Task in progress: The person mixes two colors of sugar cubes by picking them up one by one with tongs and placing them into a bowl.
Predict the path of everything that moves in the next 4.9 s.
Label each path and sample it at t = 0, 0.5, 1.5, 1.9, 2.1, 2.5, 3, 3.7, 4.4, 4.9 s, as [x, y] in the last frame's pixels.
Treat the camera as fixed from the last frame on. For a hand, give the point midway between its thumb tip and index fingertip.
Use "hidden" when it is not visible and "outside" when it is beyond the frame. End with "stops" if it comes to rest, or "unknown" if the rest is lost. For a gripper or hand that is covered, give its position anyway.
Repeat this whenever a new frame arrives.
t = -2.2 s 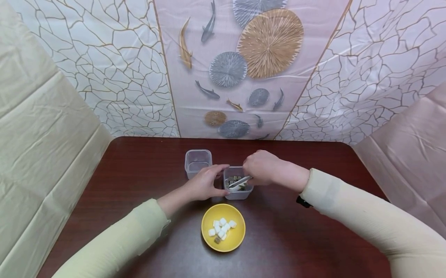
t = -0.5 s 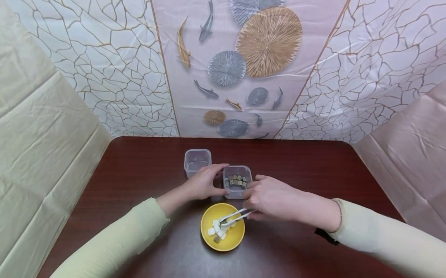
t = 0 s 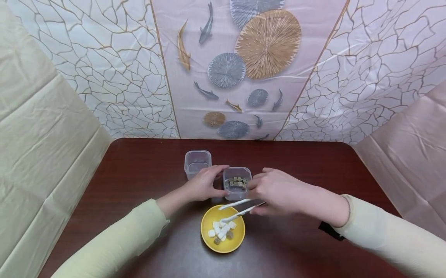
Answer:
white tongs: [239, 209] [251, 183] [241, 182] [239, 183] [238, 184] [237, 185] [238, 184] [249, 184] [241, 217] [246, 201]
brown sugar cube: hidden hidden hidden hidden hidden hidden hidden [235, 187] [226, 222] [226, 231]
right hand: [256, 207] [271, 184] [258, 180] [256, 184] [254, 184] [251, 183] [255, 182] [267, 186] [259, 214] [263, 202]

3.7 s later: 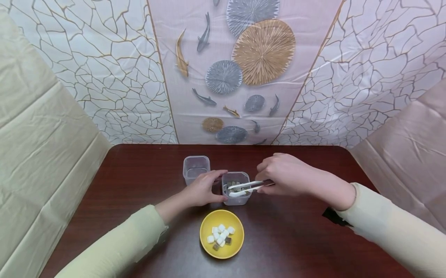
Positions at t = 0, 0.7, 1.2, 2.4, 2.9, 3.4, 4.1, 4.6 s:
white tongs: [247, 188] [239, 221] [244, 205] [239, 186] stops
brown sugar cube: [233, 191] [225, 226] [224, 236] stops
right hand: [265, 189] [258, 218] [261, 205] [255, 184] stops

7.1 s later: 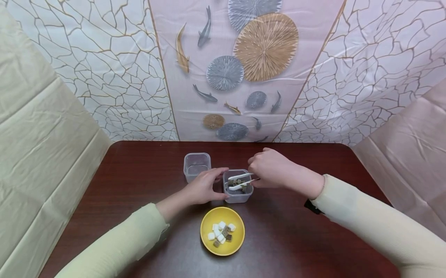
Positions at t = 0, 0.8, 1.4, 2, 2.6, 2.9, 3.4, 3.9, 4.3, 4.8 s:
white tongs: [242, 181] [236, 183] [235, 186] [237, 185] [246, 187] [241, 204] [230, 218] [234, 210] [245, 188] [244, 179]
brown sugar cube: hidden hidden hidden hidden [232, 191] [227, 208] [215, 223] [210, 228] stops
right hand: [259, 180] [249, 181] [248, 184] [253, 183] [265, 188] [260, 202] [250, 214] [253, 208] [265, 189] [263, 179]

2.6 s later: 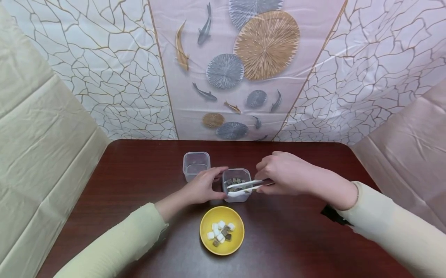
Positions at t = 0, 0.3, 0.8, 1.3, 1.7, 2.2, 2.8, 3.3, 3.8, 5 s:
white tongs: [246, 187] [241, 203] [230, 218] [234, 209] [245, 187] [244, 178] [236, 179] [235, 180] stops
brown sugar cube: [232, 190] [226, 208] [215, 222] [210, 228] stops
right hand: [265, 188] [260, 202] [250, 214] [253, 208] [265, 188] [263, 179] [252, 177] [251, 176] stops

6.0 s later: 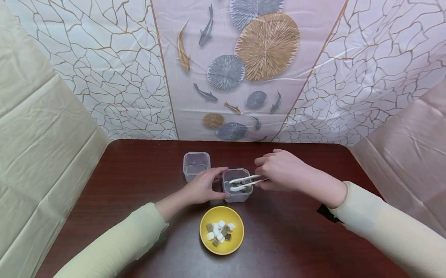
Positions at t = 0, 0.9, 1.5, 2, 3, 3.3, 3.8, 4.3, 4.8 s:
white tongs: [247, 182] [242, 206] [254, 177] [244, 178] [239, 180] [239, 179] [236, 182] [243, 179] [252, 186]
brown sugar cube: [233, 185] [227, 223] stops
brown sugar cube: hidden hidden hidden hidden hidden hidden hidden [233, 181] [238, 188]
right hand: [267, 182] [260, 202] [273, 179] [262, 177] [253, 180] [253, 178] [249, 180] [261, 180] [273, 190]

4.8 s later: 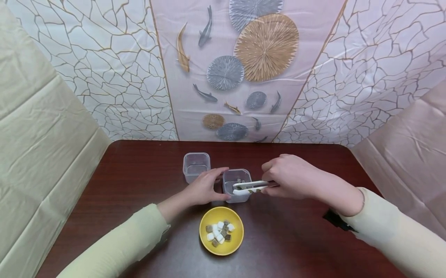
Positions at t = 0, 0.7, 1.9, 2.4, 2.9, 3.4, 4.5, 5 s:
white tongs: [252, 186] [239, 217] [248, 191] [251, 180] [241, 184] [240, 185] [244, 186] [234, 215]
brown sugar cube: [238, 188] [225, 221] [213, 227] stops
brown sugar cube: hidden hidden hidden hidden hidden hidden [232, 189] [221, 219]
right hand: [272, 190] [260, 216] [269, 192] [269, 180] [258, 181] [254, 181] [266, 185] [254, 211]

